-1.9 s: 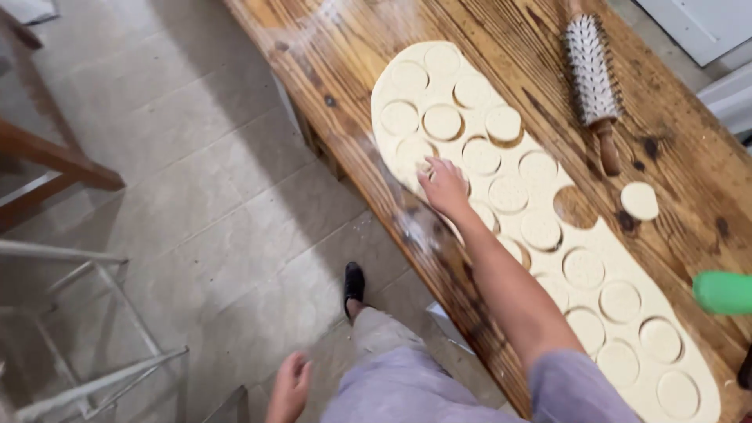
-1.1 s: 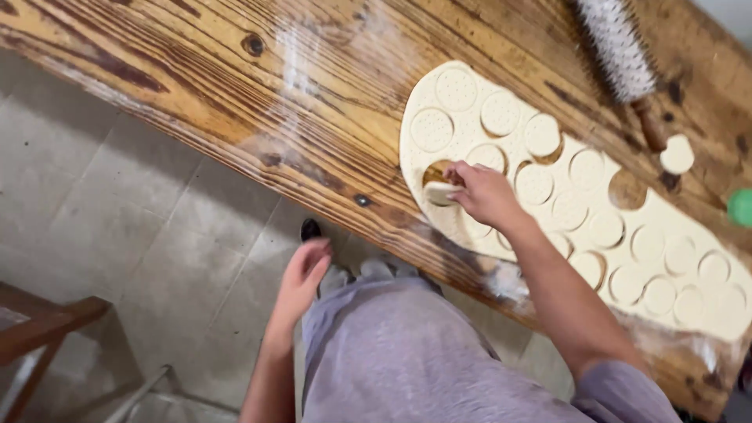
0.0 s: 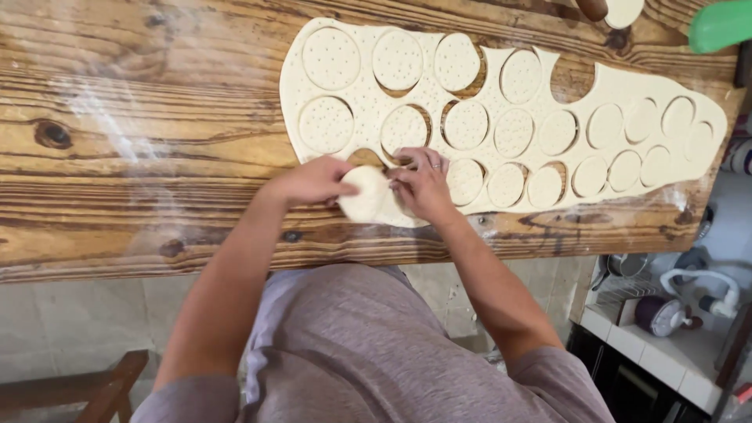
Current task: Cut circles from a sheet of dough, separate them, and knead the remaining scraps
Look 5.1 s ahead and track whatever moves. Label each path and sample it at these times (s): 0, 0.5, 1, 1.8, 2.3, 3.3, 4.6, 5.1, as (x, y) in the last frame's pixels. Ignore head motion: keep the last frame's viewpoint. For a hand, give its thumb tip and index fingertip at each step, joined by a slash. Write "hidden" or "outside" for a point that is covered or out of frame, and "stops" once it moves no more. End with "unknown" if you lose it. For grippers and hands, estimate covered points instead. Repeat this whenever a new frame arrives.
black kitchen knife: (744, 65) (744, 65) (744, 65) outside outside (473, 232) (440, 246) (432, 235)
round dough disc: (364, 192) (365, 175) (367, 172) (367, 174) (367, 174) (379, 175) (266, 208) (227, 194)
left hand: (359, 188)/(366, 178) (382, 184)/(375, 160) (369, 182)/(353, 157) (336, 200)/(329, 180) (328, 333)/(319, 335) (377, 164)/(375, 148) (264, 184)/(273, 164) (257, 189)/(221, 147)
right hand: (389, 184)/(391, 178) (391, 180)/(390, 172) (539, 106)/(550, 86) (642, 268)/(671, 261) (750, 65)/outside (467, 243)/(469, 203) (438, 256)/(442, 212) (431, 247)/(436, 204)

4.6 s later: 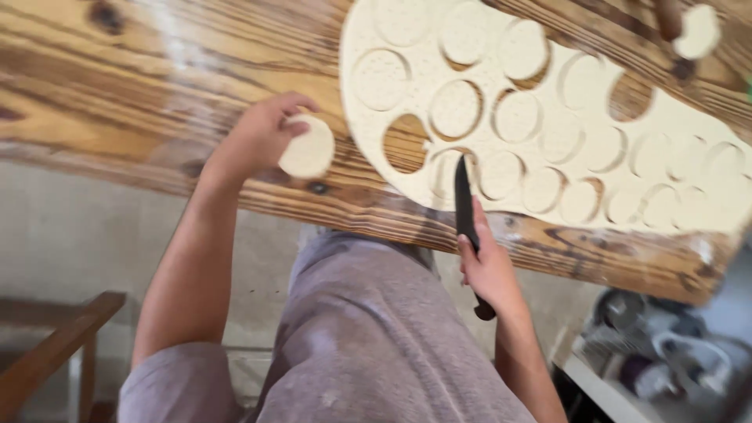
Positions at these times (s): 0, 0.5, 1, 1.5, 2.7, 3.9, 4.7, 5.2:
black kitchen knife: (468, 229) (462, 216) (495, 208) (511, 180) (464, 166) (472, 179) outside outside
round dough disc: (305, 147) (268, 127) (257, 128) stops
round dough disc: (381, 79) (381, 79) (385, 85) (376, 109) outside stops
round dough disc: (402, 18) (402, 18) (402, 18) (402, 18) (405, 2) outside stops
left hand: (304, 128)/(318, 110) (293, 136)/(270, 83) (369, 93)/(410, 66) (365, 103)/(377, 107) (402, 50)/(422, 27) outside (467, 47)/(467, 5) outside/(547, 8)
right hand: (461, 242)/(473, 200) (456, 231)/(470, 190) (484, 223)/(495, 186) (500, 201)/(504, 170) (450, 186)/(461, 169) (455, 197)/(467, 179) (520, 38)/(530, 17) (598, 16)/outside

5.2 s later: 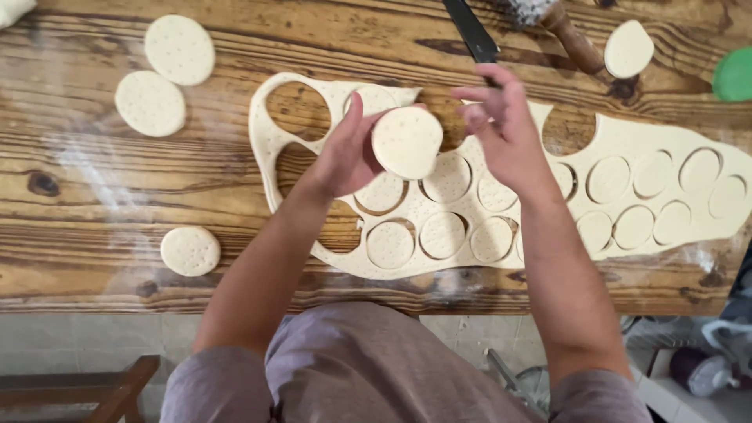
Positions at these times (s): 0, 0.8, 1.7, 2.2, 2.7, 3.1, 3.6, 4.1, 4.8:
round dough disc: (407, 142) (335, 189) (321, 192) (84, 119) stops
round dough disc: (372, 103) (372, 103) (372, 103) (372, 103) (372, 103) (372, 103) (380, 129) (375, 141) (215, 219)
left hand: (354, 93)/(424, 105) (334, 190)/(330, 152) (309, 185)/(311, 160) (27, 136)/outside (327, 191)/(331, 170) (360, 120)/(355, 86) (386, 134)/(395, 100) (350, 134)/(379, 106) (202, 217)/(194, 198)
right hand: (472, 107)/(484, 67) (361, 174)/(362, 161) (330, 188)/(328, 164) (454, 134)/(456, 108) (485, 131)/(478, 113) (389, 112)/(401, 87) (417, 99)/(416, 82) (379, 147)/(387, 130) (374, 204)/(398, 180)

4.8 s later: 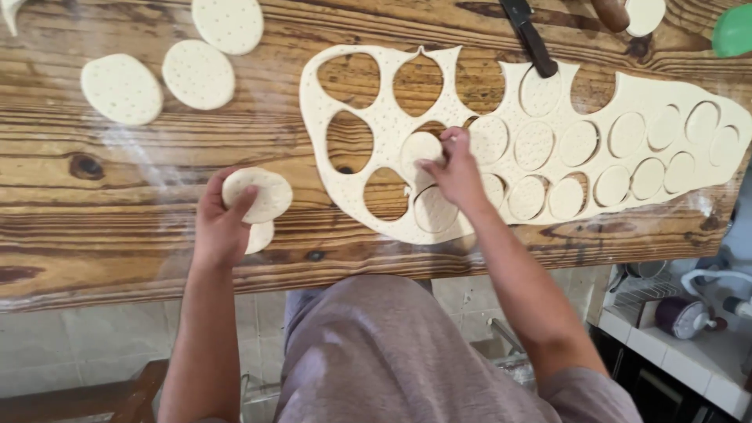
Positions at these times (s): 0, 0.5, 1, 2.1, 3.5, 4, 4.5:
round dough disc: (257, 194) (142, 172) (137, 177) stops
round dough disc: (422, 154) (269, 148) (216, 145) stops
round dough disc: (435, 210) (435, 210) (435, 210) (445, 229) (159, 234) stops
round dough disc: (491, 192) (491, 192) (491, 192) (475, 177) (266, 168) stops
left hand: (251, 190)/(240, 171) (135, 179)/(64, 174) (424, 239)/(431, 224) (450, 234)/(451, 220) unknown
right hand: (418, 167)/(441, 140) (302, 166)/(310, 114) (472, 211)/(468, 197) (482, 207)/(467, 204) unknown

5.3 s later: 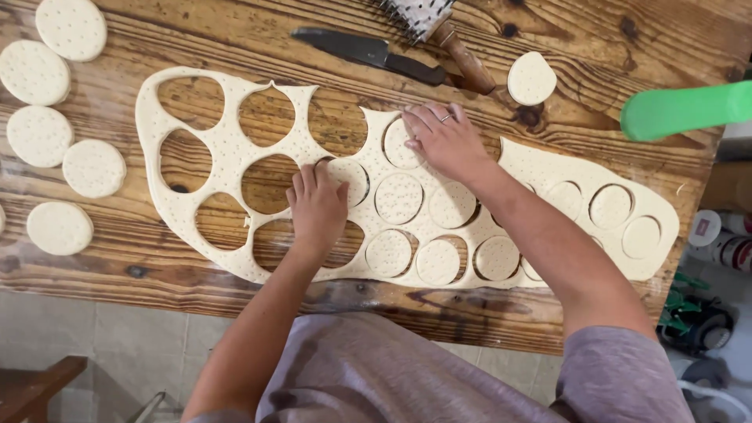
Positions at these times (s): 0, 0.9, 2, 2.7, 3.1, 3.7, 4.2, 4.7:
round dough disc: (345, 182) (298, 195) outside stops
round dough disc: (405, 142) (468, 140) outside stops
round dough disc: (438, 261) (438, 261) (438, 261) (438, 261) (452, 259) (436, 270) (113, 260) outside
round dough disc: (452, 203) (452, 203) (452, 203) (452, 203) (452, 201) (511, 225) (247, 205) outside
left hand: (348, 191)/(322, 166) (297, 203)/(292, 172) (106, 282)/(113, 263) (419, 263)/(423, 250) (453, 278)/(468, 275) (426, 269)/(431, 257) (108, 268)/(91, 251) outside
right hand: (408, 148)/(406, 120) (467, 132)/(472, 113) (294, 282)/(285, 262) (453, 226)/(477, 206) (449, 206)/(468, 190) (529, 216)/(519, 204) (267, 187)/(269, 173) outside

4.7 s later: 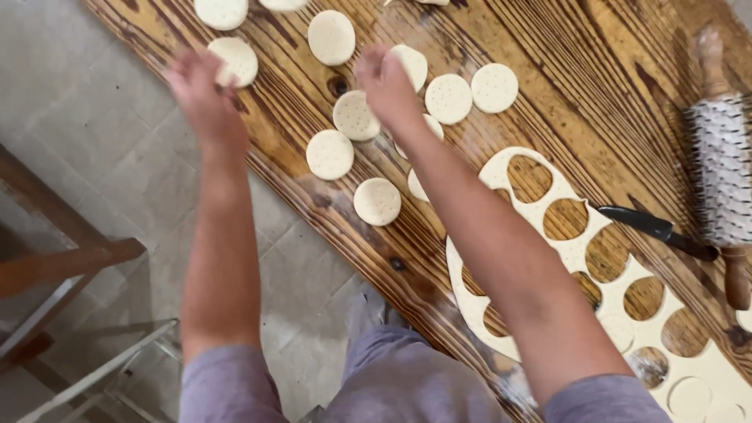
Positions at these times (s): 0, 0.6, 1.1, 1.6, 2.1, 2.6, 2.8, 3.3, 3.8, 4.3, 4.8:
perforated dough sheet: (599, 305) (599, 305) (599, 305) (584, 323) (590, 314) stops
round dough disc: (590, 352) (590, 352) (590, 352) (583, 370) (579, 362) (553, 363) (542, 364) (512, 366) (419, 302) (281, 173) outside
round dough disc: (616, 333) (616, 333) (616, 333) (616, 333) (616, 333) (602, 327) (610, 332) (606, 330) (614, 340) (622, 365) (382, 30)
left hand: (203, 61)/(196, 54) (489, 322)/(499, 315) (579, 410)/(592, 405) (576, 403)/(592, 396) (582, 398)/(593, 398) (586, 389)/(577, 390) (594, 393)/(596, 397) (520, 361)/(525, 348) (414, 299)/(417, 281) (269, 162)/(272, 149) outside
right hand: (356, 67)/(362, 60) (561, 370)/(565, 358) (627, 369)/(640, 357) (611, 363)/(629, 362) (615, 352)/(630, 343) (602, 333)/(613, 328) (609, 338)/(630, 333) (609, 333)/(618, 328) (615, 338)/(624, 339) (624, 365)/(635, 358) (397, 14)/(402, 15)

